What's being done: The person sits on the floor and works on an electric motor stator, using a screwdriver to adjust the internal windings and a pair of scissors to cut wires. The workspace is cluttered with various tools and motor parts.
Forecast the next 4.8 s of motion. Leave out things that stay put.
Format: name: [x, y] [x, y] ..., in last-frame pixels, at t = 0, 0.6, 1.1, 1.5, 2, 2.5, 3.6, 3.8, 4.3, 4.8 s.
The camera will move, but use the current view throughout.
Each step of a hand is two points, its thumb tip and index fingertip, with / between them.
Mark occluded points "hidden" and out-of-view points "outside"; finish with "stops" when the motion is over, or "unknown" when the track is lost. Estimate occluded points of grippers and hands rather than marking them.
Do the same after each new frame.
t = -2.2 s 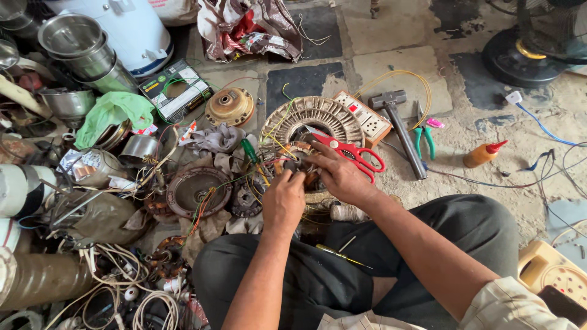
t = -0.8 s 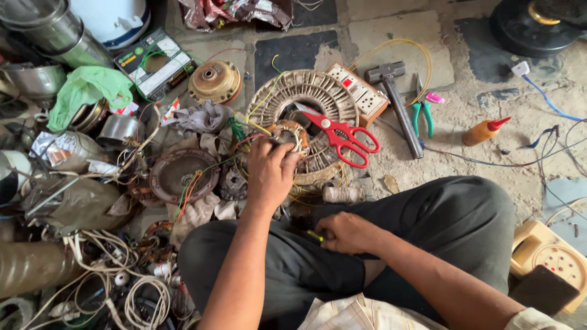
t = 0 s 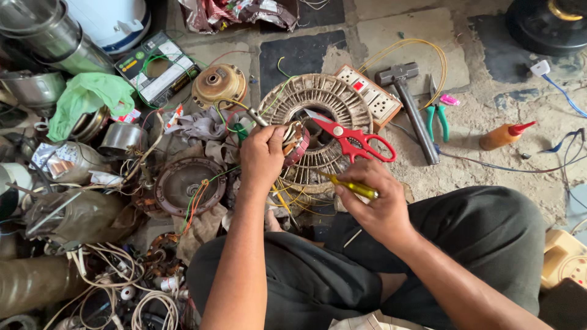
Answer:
copper-wound motor stator with shaft: [293, 143] [292, 145] [294, 145] [291, 145] [290, 150] [309, 161] [320, 166] [321, 167] [320, 165] [316, 162]
yellow tester screwdriver: [351, 186] [314, 174] [313, 175] [323, 167] [384, 172] [369, 173] [333, 187] [332, 183] [318, 185] [350, 169]
left hand: [281, 127]/[282, 127] [280, 129]/[282, 130] [281, 130]/[283, 130] [275, 129]/[281, 128] [269, 130]/[283, 131] [295, 141]/[302, 142] [309, 145]/[315, 146] [310, 145]/[315, 148] [311, 145]/[315, 147] [304, 140]/[312, 143]
right hand: [340, 190]/[344, 181] [313, 177]/[309, 167] [317, 179]/[307, 170] [327, 172]/[326, 159] [383, 175]/[402, 160] [375, 179]/[406, 146] [345, 188]/[351, 177] [345, 184]/[351, 171] [342, 192]/[343, 187] [359, 171]/[374, 153]

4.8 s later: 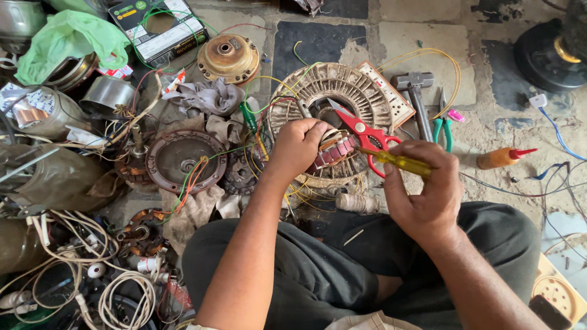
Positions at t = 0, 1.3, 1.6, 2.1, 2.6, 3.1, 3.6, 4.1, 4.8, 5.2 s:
copper-wound motor stator with shaft: [331, 148] [324, 160] [328, 160] [342, 155] [341, 155] [343, 157] [342, 156] [341, 155] [342, 156] [339, 149]
yellow tester screwdriver: [396, 160] [351, 204] [363, 209] [410, 177] [380, 178] [383, 164] [367, 136] [389, 158] [402, 168] [380, 176]
left hand: [324, 123]/[329, 128] [311, 132]/[318, 145] [312, 129]/[321, 146] [325, 124]/[329, 140] [325, 125]/[331, 140] [325, 126]/[327, 143] [324, 125]/[327, 141] [323, 125]/[326, 143] [326, 127]/[332, 138] [315, 131]/[327, 137]
right hand: [390, 164]/[416, 147] [335, 205]/[345, 165] [346, 200]/[353, 166] [392, 174]/[407, 163] [362, 175]/[375, 166] [366, 168]/[370, 159] [350, 147]/[354, 136] [368, 161]/[373, 149] [380, 167]/[391, 148] [363, 175]/[361, 157]

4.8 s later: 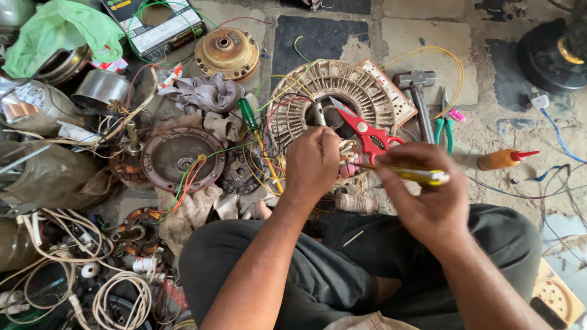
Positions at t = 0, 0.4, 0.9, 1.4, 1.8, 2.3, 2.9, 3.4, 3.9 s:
copper-wound motor stator with shaft: [345, 159] [342, 152] [340, 148] [341, 149] [342, 148] [337, 150] [344, 151] stops
yellow tester screwdriver: [407, 173] [382, 180] [380, 182] [378, 185] [385, 182] [438, 208] [398, 210] [402, 200] [397, 199]
left hand: [329, 130]/[334, 140] [319, 133]/[330, 139] [306, 142]/[306, 140] [328, 160]/[323, 153] [323, 141]/[308, 142] [311, 138]/[297, 140] [319, 143]/[306, 146] [334, 146]/[322, 153] [331, 145]/[317, 149]
right hand: [385, 171]/[396, 153] [365, 178]/[363, 160] [347, 188]/[366, 151] [352, 190]/[367, 154] [372, 180]/[371, 156] [461, 222]/[436, 193] [386, 206]/[398, 197] [388, 196]/[392, 194] [383, 194]/[388, 190]

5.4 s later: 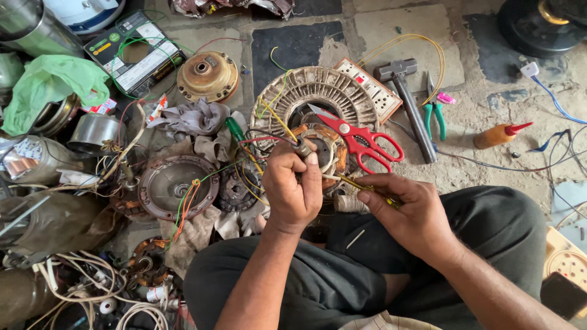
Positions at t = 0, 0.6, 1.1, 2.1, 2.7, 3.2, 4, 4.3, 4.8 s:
copper-wound motor stator with shaft: [321, 156] [324, 158] [323, 161] [324, 164] [313, 162] [310, 157] [306, 148] [308, 150] [308, 156]
yellow tester screwdriver: [371, 191] [370, 194] [370, 193] [370, 198] [346, 170] [342, 163] [367, 209] [356, 199] [344, 188]
left hand: [313, 154]/[300, 161] [316, 157]/[304, 164] [317, 156]/[303, 163] [317, 157]/[305, 162] [301, 152]/[289, 159] [305, 148]/[294, 154] [298, 140]/[294, 145] [298, 139]/[292, 144] [304, 145]/[292, 149]
right hand: [363, 196]/[361, 179] [366, 202]/[363, 189] [367, 202]/[364, 186] [361, 206]/[361, 186] [324, 188]/[336, 155] [327, 172]/[335, 154] [347, 211]/[347, 203] [349, 211]/[349, 206] [342, 194]/[343, 187]

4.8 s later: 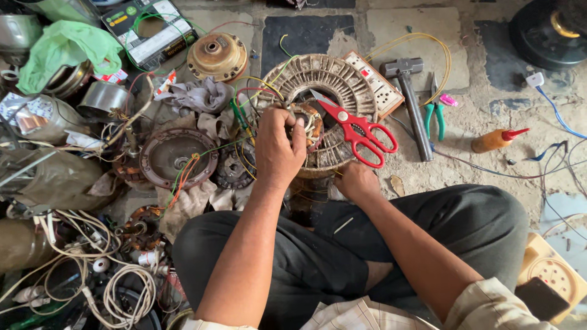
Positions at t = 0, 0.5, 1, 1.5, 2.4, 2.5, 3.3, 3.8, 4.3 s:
copper-wound motor stator with shaft: [303, 126] [299, 126] [298, 128] [291, 123] stops
yellow tester screwdriver: [339, 173] [342, 170] [343, 171] [366, 194] [362, 203] [364, 204] [449, 173] [359, 204] [362, 209]
spool of white thread: [336, 192] [336, 192] [336, 191] [351, 229] [332, 207] [333, 211] [357, 229] [373, 265] [373, 265]
left hand: [301, 120]/[289, 122] [289, 123]/[287, 122] [281, 122]/[280, 121] [348, 207]/[344, 171] [342, 206]/[334, 184] [341, 214]/[336, 190] [342, 258]/[341, 221] [319, 197]/[323, 196] [307, 188]/[311, 187]
right hand: [336, 179]/[338, 172] [334, 177]/[340, 171] [340, 177]/[345, 172] [351, 201]/[349, 201] [353, 206]/[350, 193] [356, 208]/[355, 196] [434, 164]/[429, 166] [346, 221]/[347, 214] [347, 223]/[350, 222]

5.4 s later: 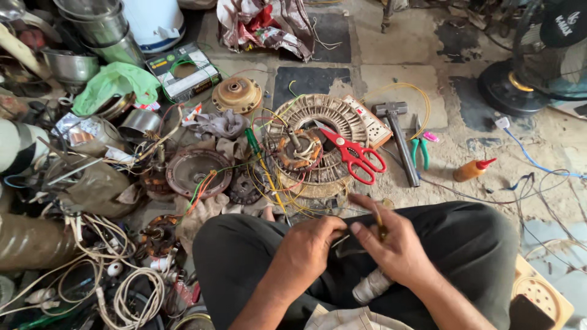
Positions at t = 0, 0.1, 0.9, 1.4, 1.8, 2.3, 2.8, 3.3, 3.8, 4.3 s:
yellow tester screwdriver: [381, 225] [365, 222] [360, 201] [346, 190] [341, 189] [342, 184] [339, 178] stops
left hand: [334, 233]/[338, 226] [336, 227]/[336, 223] [313, 186]/[311, 187] [297, 165]/[292, 155] [302, 169]/[298, 163] [302, 169]/[296, 165] [301, 169]/[297, 165] [294, 169]/[296, 160] [291, 168]/[295, 163] [302, 167]/[301, 162]
right hand: [354, 225]/[352, 199] [347, 226]/[338, 217] [332, 203]/[333, 205] [324, 189]/[327, 190] [323, 190]/[326, 187] [322, 186]/[325, 186] [319, 179]/[323, 177] [317, 176]/[323, 177] [320, 179]/[324, 180] [321, 173]/[322, 175]

